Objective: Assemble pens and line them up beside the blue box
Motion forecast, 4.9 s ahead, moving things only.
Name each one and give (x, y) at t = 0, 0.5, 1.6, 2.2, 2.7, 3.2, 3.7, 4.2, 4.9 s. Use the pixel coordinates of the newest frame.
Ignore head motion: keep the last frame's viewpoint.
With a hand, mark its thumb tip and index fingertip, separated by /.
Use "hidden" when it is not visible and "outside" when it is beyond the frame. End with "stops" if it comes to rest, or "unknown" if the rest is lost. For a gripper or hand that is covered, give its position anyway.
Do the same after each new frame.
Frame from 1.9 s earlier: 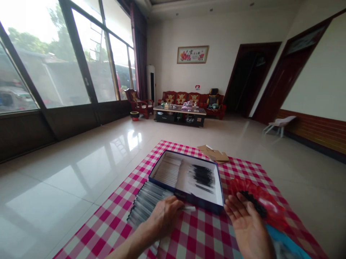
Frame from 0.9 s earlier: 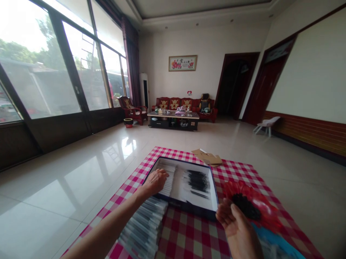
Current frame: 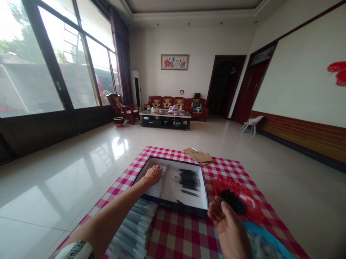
clear pen barrel: (159, 172) (174, 188) hidden (199, 213) (205, 218) (203, 224) (202, 227) (200, 225) (197, 226)
black ink refill: (190, 193) (190, 193) (183, 190) (235, 209) (228, 209) (218, 220) hidden hidden hidden
left hand: (164, 174)/(163, 170) (176, 181)/(177, 181) unknown
right hand: (222, 202)/(217, 198) (215, 203)/(214, 198) (184, 189)/(182, 191) (235, 203)/(248, 193) (235, 206)/(240, 199) (232, 231)/(224, 219) (240, 213)/(234, 208) (230, 202)/(224, 201) (225, 205)/(222, 200)

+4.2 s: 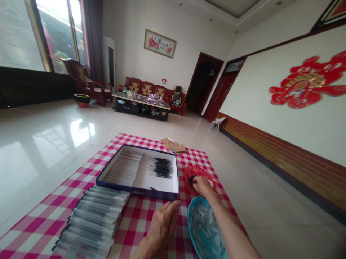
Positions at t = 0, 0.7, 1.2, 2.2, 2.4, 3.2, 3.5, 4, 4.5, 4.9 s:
clear pen barrel: (171, 207) (169, 208) (165, 207) (161, 211) stops
small black pen plug: hidden (192, 190) (182, 200) (178, 205) (179, 205) (178, 205) (178, 205) (178, 205) (178, 206) hidden
left hand: (175, 211)/(181, 202) (173, 209)/(177, 205) (172, 206)/(177, 200) (173, 207)/(176, 208) stops
right hand: (196, 185)/(191, 184) (194, 188)/(192, 184) (185, 201)/(182, 197) (179, 205)/(177, 202) (181, 206)/(179, 204) (180, 201)/(179, 212) (180, 204)/(178, 208) (181, 205)/(178, 207) (181, 206)/(178, 208) (179, 204)/(179, 215)

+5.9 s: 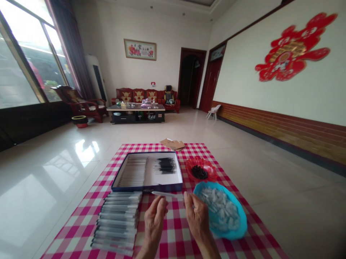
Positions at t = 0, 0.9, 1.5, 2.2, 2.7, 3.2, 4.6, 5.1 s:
clear pen barrel: (168, 195) (168, 201) (172, 207) (177, 211) (177, 212) (174, 206) (172, 213) (171, 212)
translucent pen cap: hidden hidden hidden (188, 198) (186, 203) (179, 196) (177, 204) (176, 203)
left hand: (164, 200)/(167, 201) (169, 199)/(171, 195) (176, 205)/(179, 200) (179, 211)/(183, 206) (181, 214)/(185, 210) (177, 207)/(183, 208) (169, 216)/(173, 203) (171, 212)/(176, 221)
right hand: (186, 194)/(186, 208) (179, 209)/(177, 217) (205, 199)/(200, 195) (190, 200)/(187, 195) (187, 201)/(184, 198) (179, 195)/(177, 190) (178, 200)/(179, 196) (179, 200)/(174, 197)

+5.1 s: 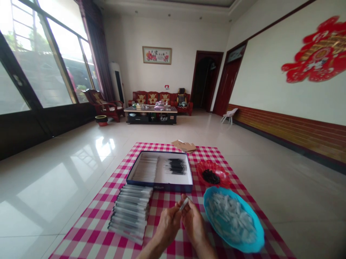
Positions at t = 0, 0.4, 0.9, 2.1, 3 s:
clear pen barrel: (180, 210) (176, 213) (172, 211) (157, 194) (125, 189)
small black pen plug: hidden hidden hidden (159, 178) (110, 177)
translucent pen cap: (185, 203) (181, 206) (181, 207) (155, 212) (135, 196)
left hand: (180, 211)/(184, 220) (178, 212)/(182, 219) (174, 211)/(177, 209) (160, 188)/(162, 184) (121, 179)/(116, 172)
right hand: (189, 199)/(184, 197) (184, 202)/(181, 201) (182, 203)/(179, 200) (174, 209)/(170, 211) (172, 211)/(169, 212)

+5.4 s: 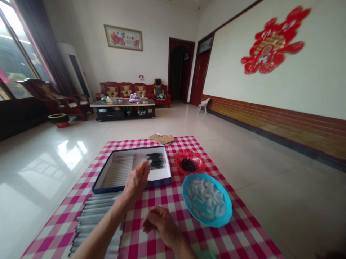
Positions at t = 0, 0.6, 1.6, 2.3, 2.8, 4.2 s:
clear pen barrel: (145, 168) (158, 196) (155, 197) (153, 198) (159, 202) (159, 200)
black ink refill: hidden hidden (151, 169) (177, 176) (180, 184) (173, 190)
left hand: (148, 166)/(148, 162) (161, 199)/(165, 194) (158, 194)/(162, 193) (157, 197)/(161, 187) (164, 203)/(168, 194) (164, 201)/(168, 192)
right hand: (148, 214)/(146, 222) (166, 187)/(165, 193) (152, 169)/(153, 169) (175, 176)/(184, 162) (179, 184)/(191, 171) (173, 189)/(177, 184)

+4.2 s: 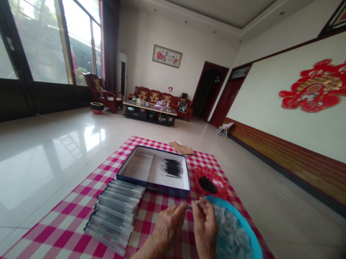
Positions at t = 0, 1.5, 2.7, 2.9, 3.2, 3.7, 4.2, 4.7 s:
clear pen barrel: (176, 211) (171, 210) (174, 209) (173, 209) stops
right hand: (195, 205)/(199, 200) (206, 181)/(202, 178) (187, 208)/(182, 207) (185, 208)/(181, 206) (186, 207)/(184, 205) (188, 210)/(186, 205) (189, 210)/(186, 206) (190, 213)/(188, 214)

